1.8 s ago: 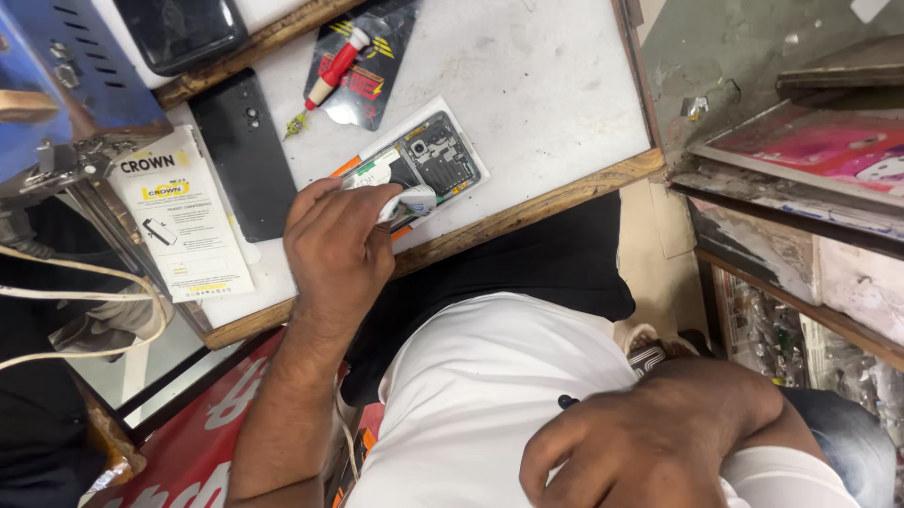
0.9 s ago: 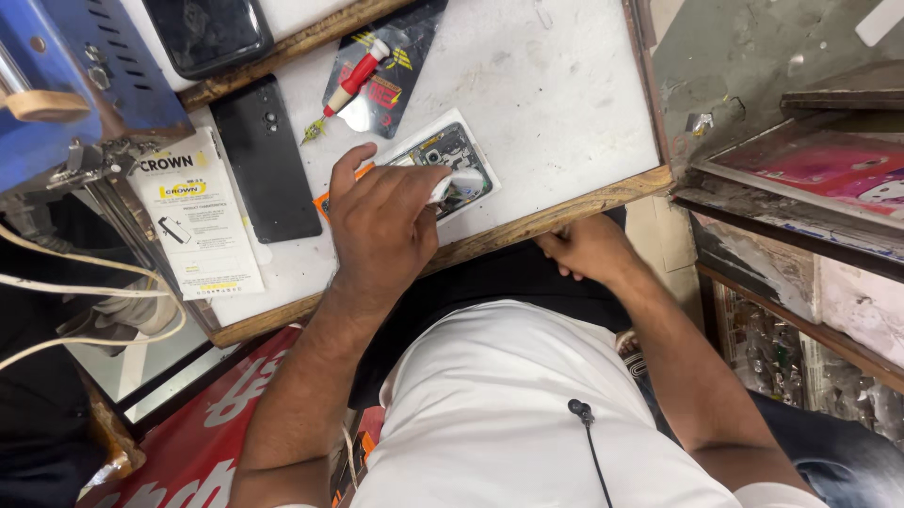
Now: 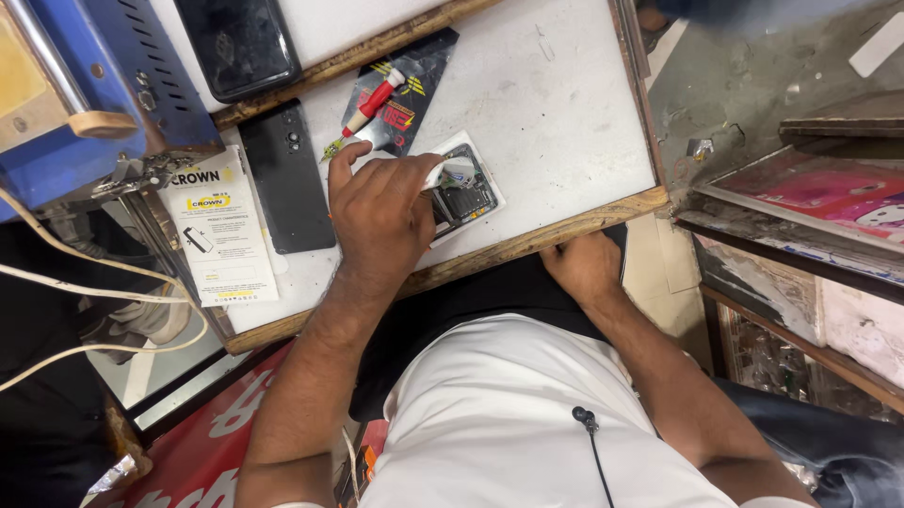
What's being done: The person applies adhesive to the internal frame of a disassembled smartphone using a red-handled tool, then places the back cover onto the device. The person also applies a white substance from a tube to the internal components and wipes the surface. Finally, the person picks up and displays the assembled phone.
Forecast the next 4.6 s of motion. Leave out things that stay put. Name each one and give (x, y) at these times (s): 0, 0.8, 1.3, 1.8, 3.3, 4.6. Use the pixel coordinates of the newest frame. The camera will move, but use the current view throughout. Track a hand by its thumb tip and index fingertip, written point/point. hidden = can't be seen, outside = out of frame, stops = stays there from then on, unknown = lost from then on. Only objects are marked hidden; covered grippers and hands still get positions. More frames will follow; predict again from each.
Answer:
white and green glue tube: (451, 174) (441, 154) (429, 160) (406, 170) (333, 218) (414, 202)
left hand: (409, 187)/(433, 158) (407, 161)/(425, 140) (394, 167)/(410, 140) (367, 185)/(386, 158) (298, 237)/(307, 210) (387, 215)/(389, 191)
right hand: (540, 243)/(556, 240) (543, 242)/(556, 231) (547, 239)/(559, 226) (553, 237)/(566, 229) (560, 231)/(563, 242) (561, 231)/(567, 251)

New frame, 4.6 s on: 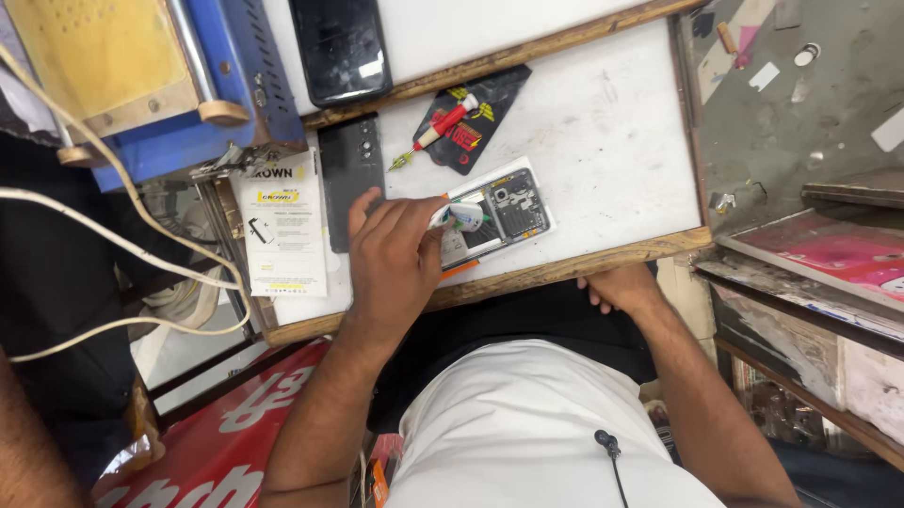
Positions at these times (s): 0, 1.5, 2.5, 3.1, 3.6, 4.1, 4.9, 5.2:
white and green glue tube: (460, 216) (604, 198) (604, 155) stops
phone back cover, light blue with black inside: (352, 172) (352, 172) (352, 172) (356, 175) (352, 265) (387, 258) (384, 258) (349, 269)
left hand: (434, 225)/(442, 203) (605, 188)/(592, 144) (353, 218)/(323, 194) (393, 201)/(348, 169) (385, 308)/(319, 267) (237, 227)/(156, 192) (324, 303)/(365, 218) (256, 318)/(350, 208)
right hand: (581, 262)/(585, 282) (569, 267)/(578, 290) (541, 249)/(549, 209) (520, 299)/(527, 286) (470, 331)/(442, 295) (397, 272)/(387, 274) (415, 252)/(411, 252) (410, 280)/(418, 304)

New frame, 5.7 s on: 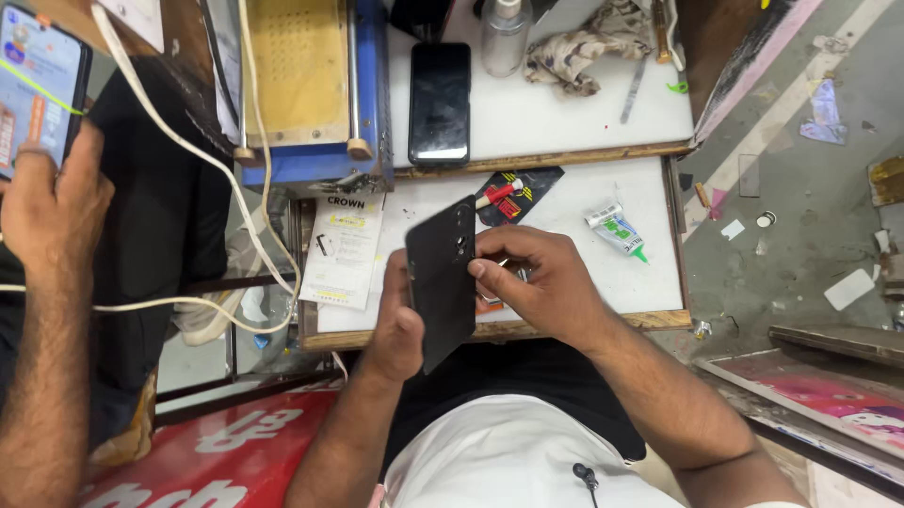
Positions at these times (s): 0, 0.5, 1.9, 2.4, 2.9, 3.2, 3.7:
phone back cover, light blue with black inside: (442, 282) (497, 284) (533, 270) (525, 272) stops
left hand: (400, 319)/(450, 241) (500, 341)/(491, 272) (533, 311)/(538, 267) (534, 311)/(536, 271) (534, 314)/(536, 275) (510, 322)/(512, 263) (500, 318)/(486, 254)
right hand: (479, 268)/(470, 253) (502, 267)/(505, 246) (582, 298)/(572, 271) (562, 292)/(563, 259) (554, 298)/(556, 260) (558, 302)/(580, 251) (561, 309)/(557, 243)

